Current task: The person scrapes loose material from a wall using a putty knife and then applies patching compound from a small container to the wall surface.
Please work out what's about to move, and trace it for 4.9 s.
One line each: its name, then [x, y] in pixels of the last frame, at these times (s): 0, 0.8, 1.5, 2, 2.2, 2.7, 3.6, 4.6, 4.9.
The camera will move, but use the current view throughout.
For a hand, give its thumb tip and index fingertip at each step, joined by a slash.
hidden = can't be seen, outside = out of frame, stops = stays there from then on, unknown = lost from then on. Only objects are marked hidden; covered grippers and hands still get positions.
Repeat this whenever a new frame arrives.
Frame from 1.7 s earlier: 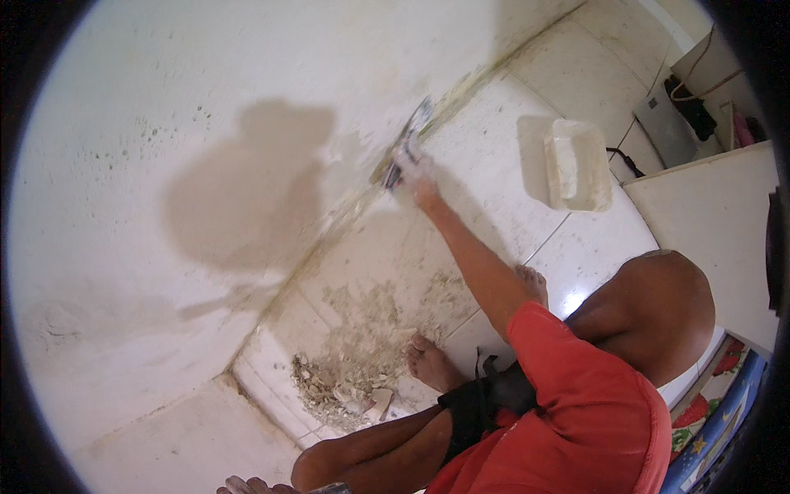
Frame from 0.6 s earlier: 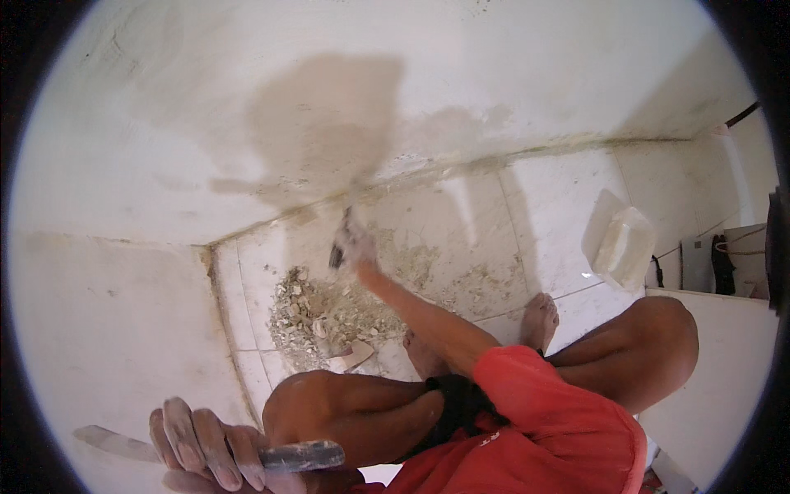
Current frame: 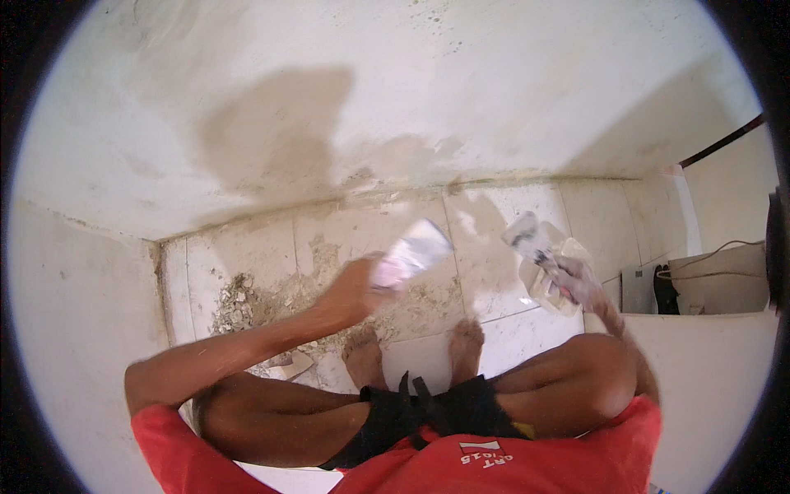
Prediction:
wide putty knife with black and orange handle: [535, 247] [548, 274] [490, 225] [493, 181] [482, 67] [495, 64] [494, 201] [411, 251] [407, 274]
narrow putty knife with dark handle: [401, 263] [483, 240] [351, 257] [326, 242] [335, 244] [320, 247] [329, 246] [360, 252] [362, 252]
cream plastic compound container: [555, 277] [516, 255] [405, 265] [399, 273] [399, 273] [399, 273] [399, 273] [397, 272] [403, 268]
left hand: [406, 292]/[396, 288] [488, 254]/[476, 245] [369, 267]/[366, 260] [338, 239]/[342, 234] [340, 242]/[345, 237] [325, 241]/[330, 237] [341, 249]/[345, 250] [369, 263]/[367, 263] [373, 264]/[371, 261]
right hand: [552, 275]/[546, 275] [551, 280]/[540, 280] [510, 236]/[491, 247] [508, 210]/[492, 188] [513, 115]/[492, 66] [521, 105]/[495, 64] [500, 230]/[504, 196] [426, 269]/[419, 261] [427, 298]/[424, 294]

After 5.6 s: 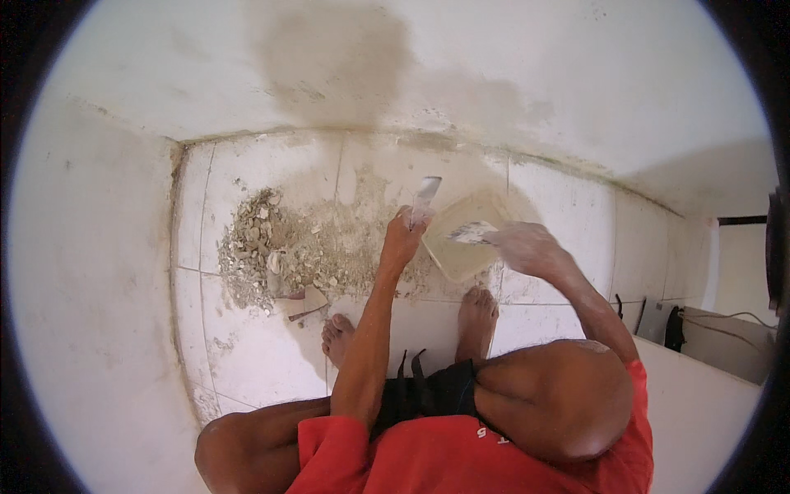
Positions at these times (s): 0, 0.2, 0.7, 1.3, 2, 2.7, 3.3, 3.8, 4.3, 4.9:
wide putty knife with black and orange handle: [483, 235] [508, 233] [493, 219] [434, 154] [420, 131] [284, 108] [348, 101] [415, 122] [308, 104] [307, 226]
narrow putty knife with dark handle: [420, 207] [416, 212] [369, 211] [227, 225] [419, 248] [343, 318] [316, 331] [321, 330] [318, 315] [279, 253]
cream plastic compound container: [467, 236] [465, 240] [446, 270] stops
left hand: [423, 219]/[421, 214] [422, 222]/[421, 215] [384, 223]/[382, 222] [244, 243]/[239, 235] [425, 260]/[421, 242] [357, 316]/[364, 309] [331, 326]/[337, 316] [332, 325]/[341, 319] [317, 313]/[328, 314] [275, 258]/[287, 260]
right hand: [495, 250]/[487, 242] [527, 254]/[516, 248] [511, 241]/[501, 241] [446, 169]/[448, 160] [449, 159]/[446, 140] [294, 129]/[298, 116] [364, 115]/[369, 105] [419, 145]/[429, 138] [324, 126]/[330, 115] [316, 214]/[336, 221]

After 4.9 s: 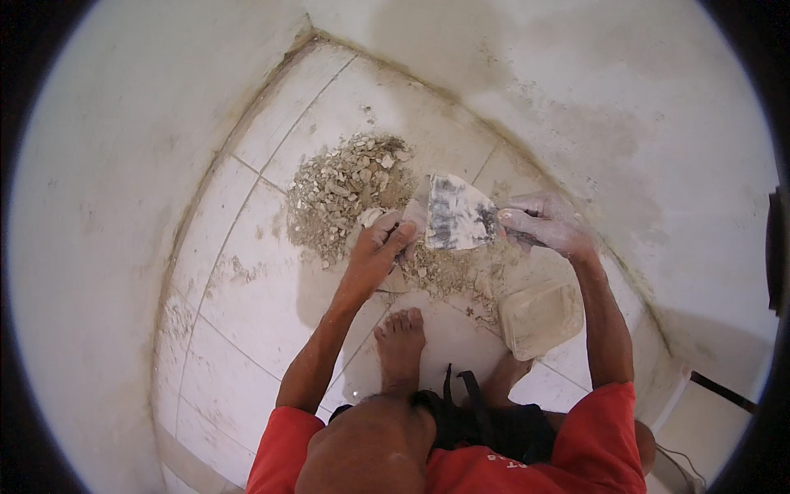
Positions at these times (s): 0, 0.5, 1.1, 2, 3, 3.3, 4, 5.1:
wide putty knife with black and orange handle: [475, 217] [526, 162] [537, 144] [481, 82] [579, 151] [520, 160] [586, 201] [597, 338]
narrow putty knife with dark handle: [412, 220] [417, 215] [382, 211] [386, 262] [370, 282] [399, 271] [388, 286] [513, 280]
left hand: [408, 223]/[413, 231] [411, 229]/[415, 238] [374, 229]/[385, 199] [388, 269]/[390, 262] [372, 290]/[376, 281] [399, 280]/[401, 278] [387, 292]/[390, 299] [513, 301]/[508, 285]
right hand: [503, 216]/[505, 231] [544, 187]/[538, 187] [549, 189]/[553, 157] [489, 110]/[495, 99] [589, 176]/[595, 165] [530, 188]/[534, 169] [577, 224]/[583, 214] [607, 369]/[611, 348]

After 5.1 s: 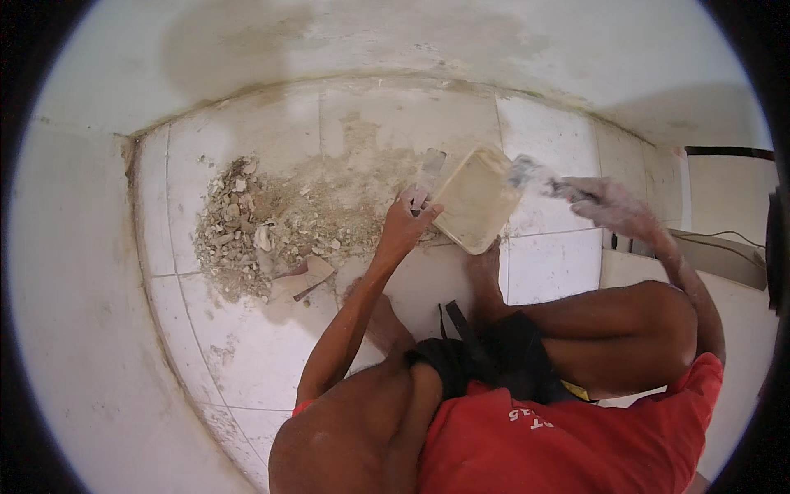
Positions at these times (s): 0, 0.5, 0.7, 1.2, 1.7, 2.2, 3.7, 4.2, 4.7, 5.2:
wide putty knife with black and orange handle: [546, 183] [472, 181] [463, 211] [473, 207] [489, 207] [496, 198] [487, 178] [483, 149] [480, 170] [490, 203]
narrow putty knife with dark handle: [422, 188] [404, 190] [401, 191] [399, 189] [406, 186] [428, 186] [431, 210] [427, 209] [431, 213] [422, 210]
cream plastic compound container: [475, 198] [474, 197] [477, 195] [474, 195] [481, 190] [494, 190] [486, 184] [469, 183] [471, 185] [464, 180]
left hand: [435, 207]/[423, 195] [434, 195]/[428, 195] [430, 195]/[424, 195] [423, 197]/[418, 195] [432, 198]/[424, 187] [443, 212]/[436, 193] [451, 224]/[447, 212] [453, 222]/[448, 212] [452, 228]/[442, 213] [453, 226]/[440, 213]
right hand: [579, 207]/[569, 182] [493, 206]/[490, 199] [489, 232]/[482, 226] [496, 219]/[491, 214] [503, 209]/[498, 200] [515, 222]/[514, 217] [495, 200]/[493, 198] [489, 164]/[488, 162] [484, 186]/[484, 183] [498, 206]/[497, 198]

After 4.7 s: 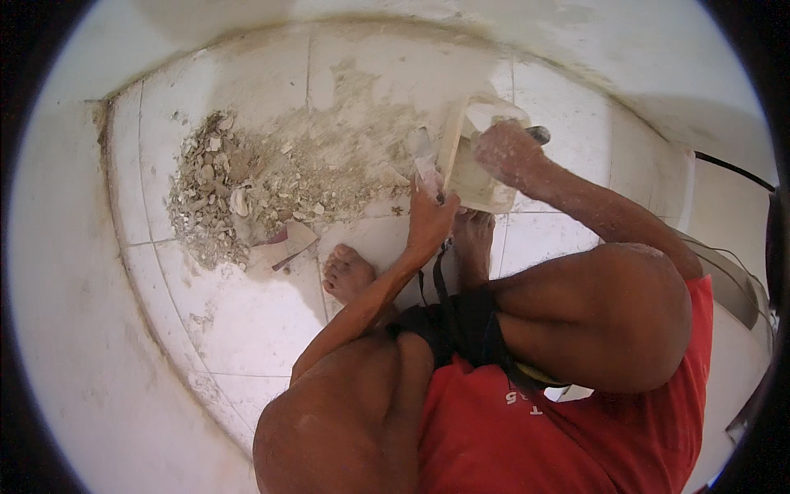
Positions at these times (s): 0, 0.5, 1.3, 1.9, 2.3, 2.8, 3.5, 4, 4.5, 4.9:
wide putty knife with black and orange handle: [491, 137] [498, 174] [507, 175] [495, 172] [505, 129] [523, 152] [522, 145] [503, 178] [507, 160] [490, 158]
narrow putty knife with dark handle: [431, 177] [421, 172] [437, 174] [438, 177] [433, 174] [447, 173] [443, 177] [437, 175] [395, 171] [358, 176]
cream plastic compound container: [483, 156] [478, 147] [492, 153] [492, 151] [486, 151] [503, 153] [495, 153] [494, 150] [460, 145] [430, 154]
left hand: [453, 197]/[444, 178] [454, 195]/[441, 178] [462, 195]/[449, 178] [464, 195]/[450, 182] [463, 192]/[454, 182] [469, 194]/[459, 179] [465, 195]/[453, 183] [462, 193]/[452, 182] [416, 180]/[409, 177] [381, 186]/[376, 179]
right hand: [493, 154]/[494, 152] [506, 180]/[506, 170] [514, 187]/[511, 178] [503, 198]/[502, 191] [513, 152]/[510, 146] [516, 167]/[513, 161] [525, 163]/[513, 155] [511, 190]/[512, 185] [524, 164]/[524, 181] [518, 155]/[513, 175]

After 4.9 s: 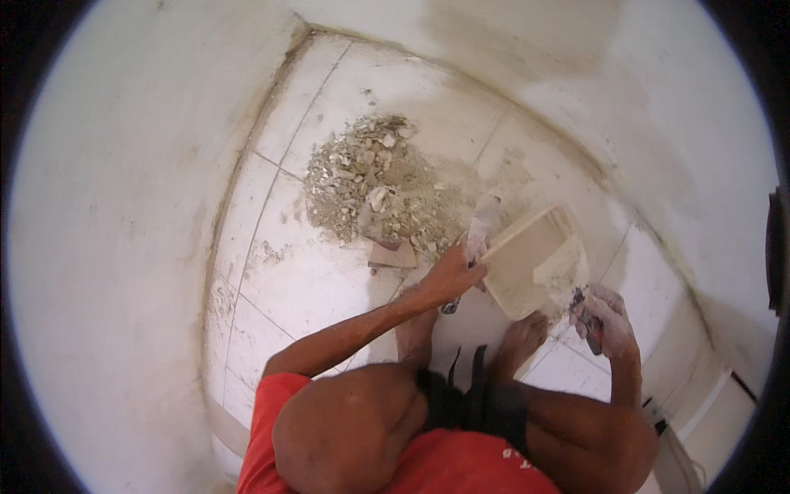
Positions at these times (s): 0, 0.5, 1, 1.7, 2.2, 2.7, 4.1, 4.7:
wide putty knife with black and orange handle: [571, 288] [584, 351] [324, 448] [212, 433] hidden hidden hidden hidden
narrow putty knife with dark handle: [474, 245] [383, 278] [267, 316] [213, 365] hidden hidden hidden hidden
cream plastic compound container: [531, 261] [465, 281] [311, 299] [212, 308] hidden hidden hidden hidden
left hand: [486, 262]/[484, 255] [402, 292]/[406, 282] [280, 319]/[279, 315] [207, 365]/[219, 370] unknown
right hand: [591, 295]/[580, 308] [603, 355]/[590, 377] [337, 450]/[332, 462] [212, 451]/[221, 461] unknown

